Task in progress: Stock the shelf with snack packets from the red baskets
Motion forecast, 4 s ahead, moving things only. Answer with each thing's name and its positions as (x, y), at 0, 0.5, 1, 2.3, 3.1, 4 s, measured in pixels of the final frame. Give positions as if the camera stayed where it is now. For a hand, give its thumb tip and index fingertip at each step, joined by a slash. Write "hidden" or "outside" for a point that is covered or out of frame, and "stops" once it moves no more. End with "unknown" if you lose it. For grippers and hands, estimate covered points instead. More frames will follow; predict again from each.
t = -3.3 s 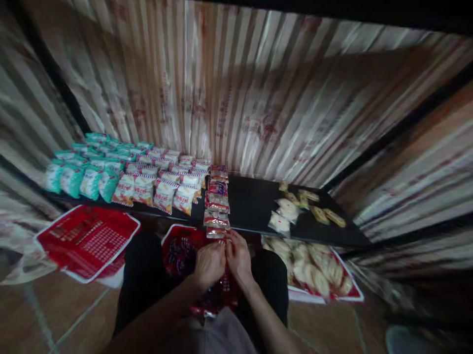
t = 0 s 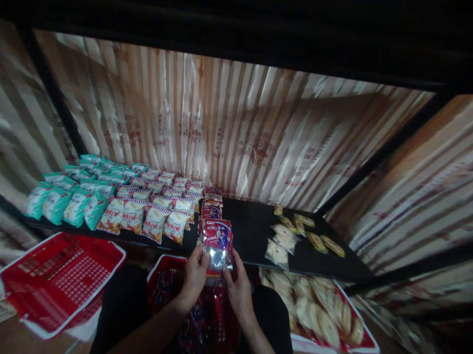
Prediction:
red and silver snack packet: (217, 246) (220, 224) (217, 203) (215, 197) stops
left hand: (206, 254)/(208, 252) (215, 229)/(210, 218) (213, 209)/(212, 202) (213, 208)/(210, 204) (215, 220)/(215, 217) (205, 296)/(213, 293)
right hand: (226, 265)/(234, 250) (229, 233)/(230, 224) (224, 209)/(224, 202) (219, 208)/(220, 205) (219, 221)/(219, 215) (212, 294)/(205, 283)

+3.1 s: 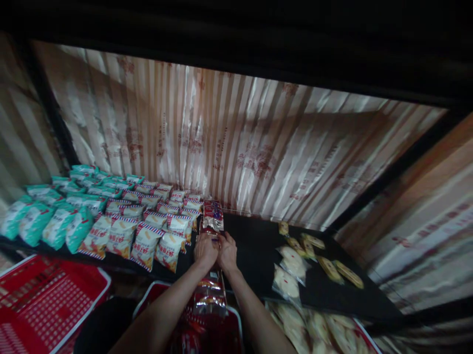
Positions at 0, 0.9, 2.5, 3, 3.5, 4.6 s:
left hand: (213, 243)/(214, 238) (200, 349)/(210, 342) outside/(185, 348) unknown
right hand: (218, 243)/(218, 236) (209, 345)/(201, 327) outside outside outside (198, 346)/(190, 338)

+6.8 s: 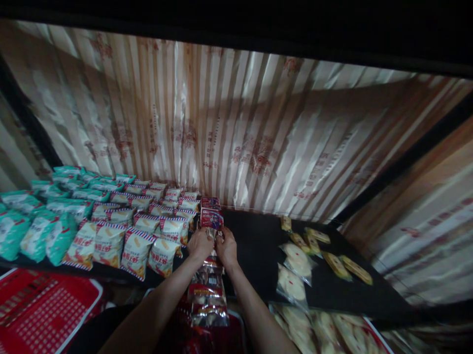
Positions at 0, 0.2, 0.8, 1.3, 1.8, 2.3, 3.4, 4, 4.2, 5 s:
red and silver snack packet: hidden hidden hidden hidden hidden hidden outside outside outside (210, 297)
left hand: (207, 237)/(208, 232) (206, 239)/(207, 233) (205, 239)/(205, 233) (205, 241)/(205, 232) (205, 253)/(209, 244) outside outside outside outside (203, 310)/(197, 313)
right hand: (220, 236)/(219, 226) (219, 237)/(218, 229) (216, 233)/(215, 223) (206, 225)/(209, 217) (218, 235)/(217, 228) outside outside outside/(192, 353) (210, 348)/(203, 341) (226, 329)/(231, 292)

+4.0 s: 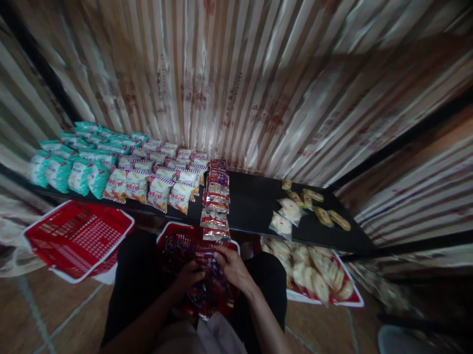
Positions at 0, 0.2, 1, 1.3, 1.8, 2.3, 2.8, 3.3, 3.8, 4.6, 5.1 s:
red and silver snack packet: (209, 268) (214, 264) (225, 227) (225, 211) (222, 199) (220, 198) (221, 195) (220, 196) stops
left hand: (208, 275)/(208, 268) (207, 273)/(211, 262) (217, 225)/(211, 229) (217, 209)/(214, 208) (213, 200)/(211, 193) (211, 200)/(209, 194) (215, 199)/(212, 192) (214, 201)/(213, 192) (209, 206)/(210, 199) (196, 295)/(202, 284) (195, 276)/(199, 277)
right hand: (214, 252)/(207, 250) (221, 244)/(215, 244) (233, 236)/(237, 221) (233, 218)/(238, 207) (231, 205)/(230, 199) (226, 207)/(226, 201) (228, 191)/(231, 187) (226, 186)/(228, 183) (232, 199)/(233, 196) unknown

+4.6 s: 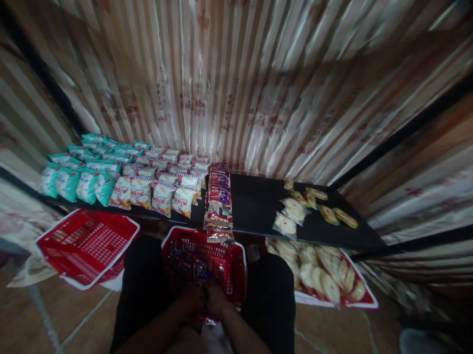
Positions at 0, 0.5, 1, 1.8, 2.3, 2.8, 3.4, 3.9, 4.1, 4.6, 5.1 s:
red and silver snack packet: hidden (203, 279) (202, 277) (207, 277) (201, 278) (197, 269) (213, 247) (230, 235) (229, 215) (223, 210) (221, 214)
left hand: (202, 300)/(208, 288) (200, 280)/(204, 281) (197, 274)/(201, 276) (200, 276)/(203, 258) unknown

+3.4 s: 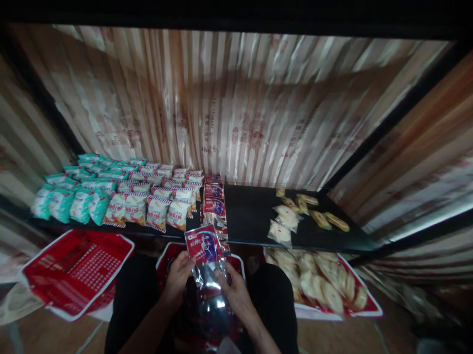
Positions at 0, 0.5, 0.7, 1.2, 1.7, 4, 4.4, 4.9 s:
red and silver snack packet: (208, 260) (224, 246) (222, 226) (218, 222) stops
red and silver snack packet: hidden hidden hidden hidden hidden (202, 296) (198, 297) (194, 285)
left hand: (199, 256)/(197, 256) (210, 251)/(208, 251) (212, 236)/(211, 234) (206, 234)/(208, 229) (202, 236)/(208, 232) (199, 292)/(201, 292) (197, 280)/(200, 295) (202, 293)/(200, 291)
right hand: (216, 270)/(211, 264) (236, 249)/(229, 251) (233, 231)/(230, 234) (226, 228)/(230, 219) (224, 232)/(224, 224) unknown

